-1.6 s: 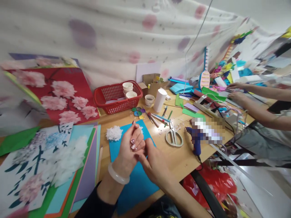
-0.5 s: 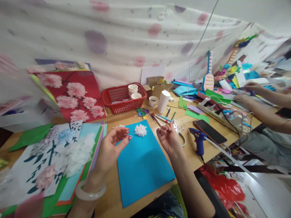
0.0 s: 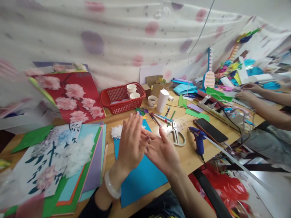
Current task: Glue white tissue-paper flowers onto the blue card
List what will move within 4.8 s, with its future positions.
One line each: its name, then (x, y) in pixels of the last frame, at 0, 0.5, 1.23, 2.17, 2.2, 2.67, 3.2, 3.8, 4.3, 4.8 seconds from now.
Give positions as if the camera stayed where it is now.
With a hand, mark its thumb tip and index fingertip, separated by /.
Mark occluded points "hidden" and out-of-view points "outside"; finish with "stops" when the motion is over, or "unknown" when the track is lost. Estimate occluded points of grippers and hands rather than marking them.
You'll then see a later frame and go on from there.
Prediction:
blue hot glue gun with glue stick: (199, 136) (199, 136) (199, 136) (199, 136) (199, 136) (199, 136) (199, 136) (198, 134) (169, 132) (128, 143)
left hand: (149, 135)/(147, 119) (186, 180)/(177, 142) (137, 121)/(132, 122) (270, 178)/(288, 180) (256, 163)/(275, 166) (147, 124)/(144, 119) (143, 136)/(144, 129) (125, 171)/(127, 158) (120, 169)/(124, 159) (116, 169)/(123, 165)
right hand: (159, 125)/(141, 130) (168, 120)/(153, 115) (169, 127)/(148, 129) (181, 151)/(176, 143) (181, 151)/(176, 143) (204, 135)/(172, 131) (188, 130)/(156, 131) (188, 136)/(195, 140) (164, 135)/(164, 138) (128, 149)/(132, 151)

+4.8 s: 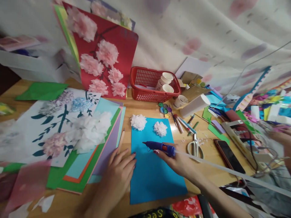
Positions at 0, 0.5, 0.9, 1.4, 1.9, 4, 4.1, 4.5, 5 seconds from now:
blue hot glue gun with glue stick: (162, 148) (161, 148) (160, 149) (169, 154) (162, 151) (163, 151) (163, 151) (161, 150) (160, 151)
left hand: (132, 164)/(138, 162) (132, 164)/(139, 162) (132, 164)/(139, 162) (170, 158)/(178, 153) (196, 150)/(199, 152) (199, 154)/(199, 158) (201, 155)/(199, 156) (167, 130)/(169, 130) (133, 136)/(135, 137)
right hand: (155, 151)/(154, 152) (155, 151)/(155, 154) (152, 152)/(156, 157) (156, 153)/(156, 157) (155, 151)/(157, 157) (157, 153)/(155, 151) (158, 152)/(156, 151) (155, 150)/(160, 160) (154, 152)/(158, 159)

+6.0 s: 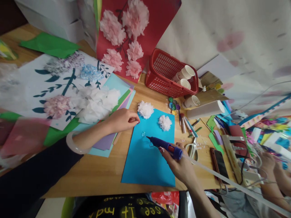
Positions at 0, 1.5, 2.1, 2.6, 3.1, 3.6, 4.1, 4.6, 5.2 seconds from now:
blue hot glue gun with glue stick: (168, 147) (165, 149) (160, 145) (159, 148) (162, 151) (157, 150) (162, 153) (165, 153) (165, 149)
right hand: (160, 147)/(163, 153) (157, 148)/(161, 159) (154, 144)/(160, 156) (152, 146)/(158, 158) (153, 147)/(160, 160) (152, 151)/(155, 160) (155, 150)/(159, 161) (157, 150)/(163, 163) (158, 147)/(165, 162)

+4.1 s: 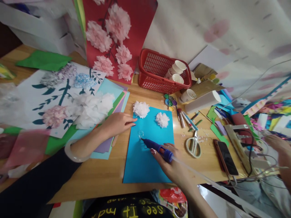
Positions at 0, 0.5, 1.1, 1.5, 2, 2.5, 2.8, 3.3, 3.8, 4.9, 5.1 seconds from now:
blue hot glue gun with glue stick: (160, 150) (163, 149) (163, 145) (162, 144) (161, 143) (161, 144) (160, 146) (162, 147) (163, 145) (162, 141) (162, 141)
right hand: (152, 147)/(158, 157) (155, 147)/(162, 159) (155, 144)/(164, 158) (154, 142)/(164, 157) (153, 142)/(163, 155) (154, 144)/(161, 155) (153, 147)/(161, 158) (154, 147)/(162, 159) (156, 144)/(160, 156) (155, 139)/(163, 153) (154, 139)/(162, 153)

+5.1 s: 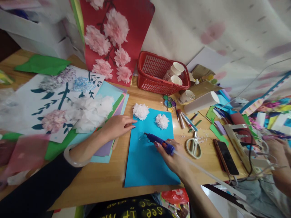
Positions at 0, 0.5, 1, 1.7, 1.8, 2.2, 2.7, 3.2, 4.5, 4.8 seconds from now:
blue hot glue gun with glue stick: (162, 144) (161, 144) (158, 142) (156, 143) (156, 144) (159, 145) (158, 143) (158, 144) (157, 148) (159, 152)
right hand: (155, 142)/(163, 155) (154, 141)/(163, 155) (151, 140)/(159, 154) (148, 142)/(157, 155) (149, 142)/(157, 155) (151, 143)/(160, 156) (150, 142)/(158, 154) (151, 142)/(158, 153) (147, 147)/(155, 156) (149, 150)/(159, 160)

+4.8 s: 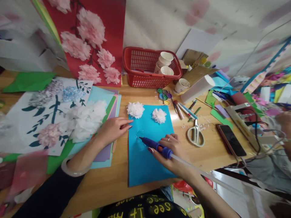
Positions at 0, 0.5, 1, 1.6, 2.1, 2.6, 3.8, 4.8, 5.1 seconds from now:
blue hot glue gun with glue stick: (158, 147) (160, 146) (161, 145) (164, 138) (162, 140) (162, 142) (164, 145) stops
right hand: (147, 147)/(159, 155) (150, 147)/(161, 155) (152, 145)/(162, 153) (154, 138)/(162, 147) (154, 140)/(161, 149) (154, 141)/(163, 151) (153, 145)/(164, 154) (152, 148)/(162, 155) (154, 148)/(165, 156)

